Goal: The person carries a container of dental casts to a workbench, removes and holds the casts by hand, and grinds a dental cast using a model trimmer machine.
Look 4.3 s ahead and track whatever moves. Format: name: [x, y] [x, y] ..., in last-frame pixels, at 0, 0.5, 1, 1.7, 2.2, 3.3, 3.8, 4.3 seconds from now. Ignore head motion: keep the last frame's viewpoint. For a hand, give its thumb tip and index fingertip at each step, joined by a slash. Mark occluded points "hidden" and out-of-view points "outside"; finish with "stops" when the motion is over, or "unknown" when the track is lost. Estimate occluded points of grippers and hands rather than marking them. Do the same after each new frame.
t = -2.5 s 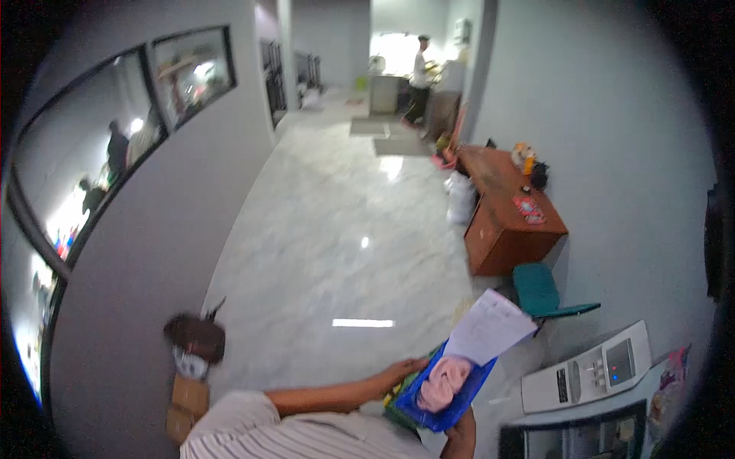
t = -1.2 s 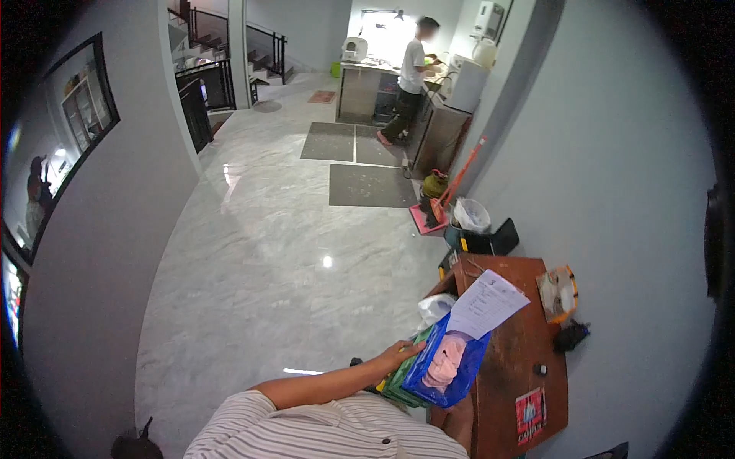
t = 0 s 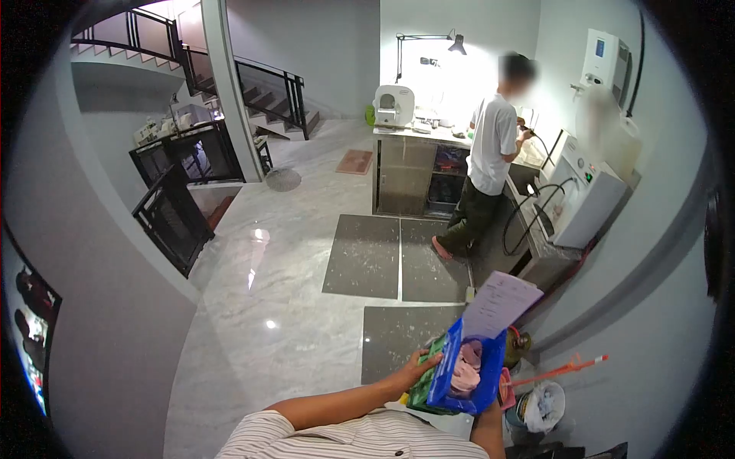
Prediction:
stack of blue, green and yellow plastic bins: [459, 372] [445, 232] [455, 165] [442, 100] [431, 99] [430, 97] [426, 102] [431, 100]
left hand: [439, 354]/[430, 354] [432, 218]/[434, 237] [445, 155]/[444, 171] [431, 92]/[436, 100] [423, 93]/[427, 95] [414, 109]/[415, 111] [408, 106]/[414, 110] [416, 103]/[418, 108]

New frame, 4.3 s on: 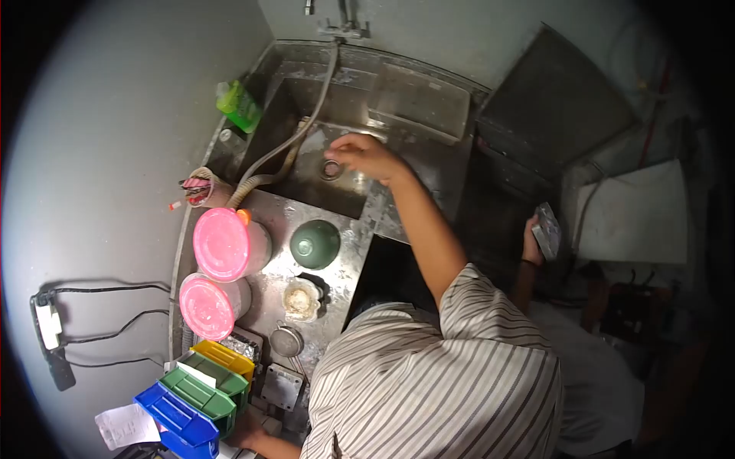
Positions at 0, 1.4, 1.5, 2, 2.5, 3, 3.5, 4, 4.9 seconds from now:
left hand: [211, 425]/[208, 402] outside outside outside outside/[226, 453] outside/[225, 452] outside outside outside
right hand: [326, 157]/[329, 152] [297, 71]/[310, 45] [288, 83]/[302, 60] [298, 263]/[295, 224] outside [195, 452]/[178, 452] [193, 457]/[178, 454] [214, 305]/[205, 283] [319, 50]/[327, 22]

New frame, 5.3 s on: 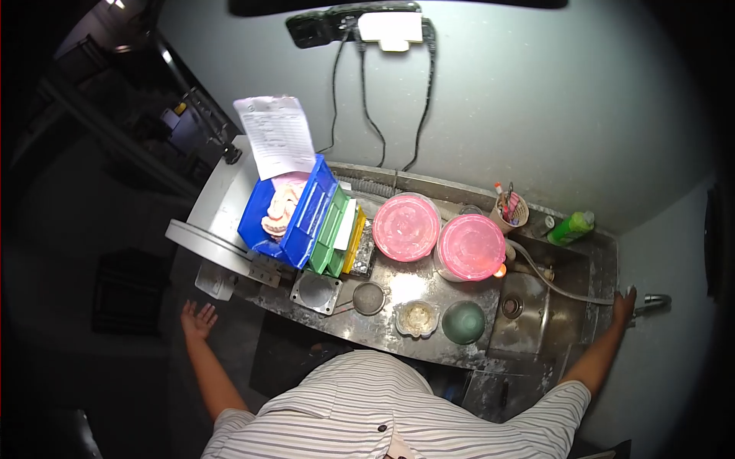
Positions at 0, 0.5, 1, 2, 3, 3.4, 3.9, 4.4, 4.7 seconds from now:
pink dental cast with angular ends: [284, 201] [284, 201] [284, 201] [199, 255] [203, 289] [211, 293] [207, 286] [196, 255] [200, 239]
left hand: [185, 298]/[194, 301] [183, 307]/[192, 303] [190, 281]/[193, 276] [159, 261]/[162, 250] [176, 299]/[198, 273] [181, 302]/[206, 276] [178, 294]/[203, 269] [161, 268]/[190, 243] [166, 253]/[192, 226]
right hand: [618, 292]/[634, 286] [565, 246]/[567, 239] [274, 215]/[280, 191] [193, 256]/[197, 247] [195, 311]/[202, 281] [201, 316]/[212, 286] [199, 308]/[209, 278] [259, 227]/[263, 203] [300, 181]/[301, 177]

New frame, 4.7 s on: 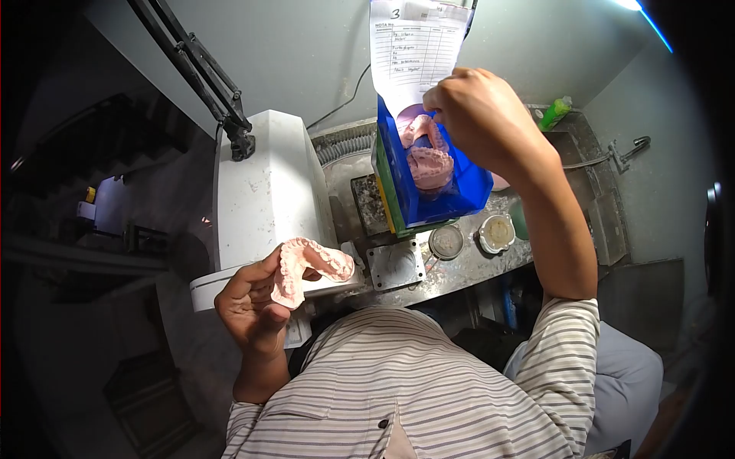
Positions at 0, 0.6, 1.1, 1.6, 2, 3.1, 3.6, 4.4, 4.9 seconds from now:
pink dental cast with angular ends: [307, 263] [312, 267] [314, 265] [314, 260] [310, 260] [313, 261] [317, 261] [316, 280] [297, 329]
pink dental cast with rounded ends: [421, 129] [414, 132] [429, 125] [424, 240] [386, 307] [396, 303] [392, 295] [430, 130] [431, 132]
left hand: [278, 321]/[273, 253] [289, 325]/[278, 255] [289, 321]/[280, 254] [295, 316]/[278, 250] [294, 318]/[276, 248] [299, 323]/[278, 247] [305, 326]/[280, 252] [309, 345]/[279, 276] [303, 390]/[264, 344]
right hand: [447, 110]/[446, 105] [424, 123]/[426, 119] [455, 132]/[459, 106] [452, 243]/[469, 211] [417, 298]/[414, 259] [450, 289]/[407, 261] [438, 295]/[408, 260] [436, 115]/[442, 106] [433, 109]/[437, 96]

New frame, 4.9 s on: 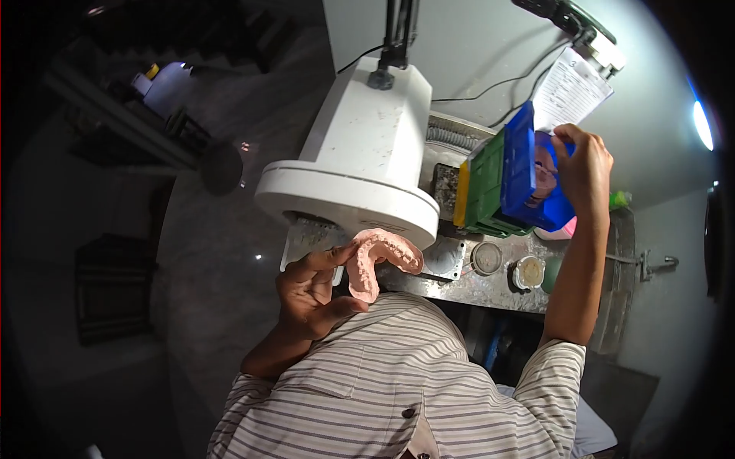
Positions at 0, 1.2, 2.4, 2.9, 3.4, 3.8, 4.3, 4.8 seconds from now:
pink dental cast with angular ends: [379, 254] [310, 243] [310, 238] [309, 236] [312, 243] [311, 246] [315, 238] [314, 238]
left hand: [359, 317]/[344, 252] [309, 258]/[297, 246] [309, 249]/[299, 240] [307, 249]/[296, 242] [305, 254]/[290, 246] [308, 252]/[293, 238] [302, 244]/[298, 240] [298, 245]/[297, 239]
right hand: [556, 140]/[560, 133] [326, 264]/[326, 249] [325, 256]/[325, 243] [326, 255]/[323, 241] [324, 255]/[332, 240] [315, 263]/[327, 238] [328, 255]/[325, 235] [327, 253]/[324, 237]

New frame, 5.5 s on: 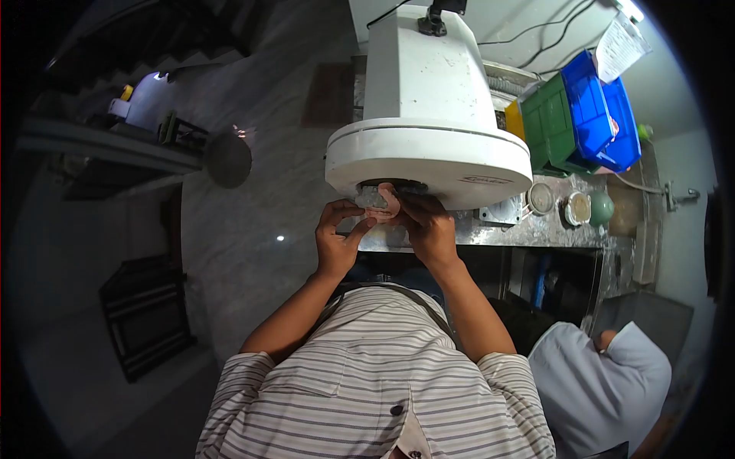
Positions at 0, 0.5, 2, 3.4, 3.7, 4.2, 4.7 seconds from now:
pink dental cast with angular ends: [386, 204] [385, 205] [392, 230] [386, 202] stops
left hand: [372, 221]/[362, 212] [374, 218]/[366, 211] [386, 252]/[371, 237] [364, 202]/[364, 199] stops
right hand: [398, 216]/[394, 192] [403, 215]/[397, 194] [397, 246]/[399, 219] [390, 221]/[400, 204] [395, 220]/[395, 202] stops

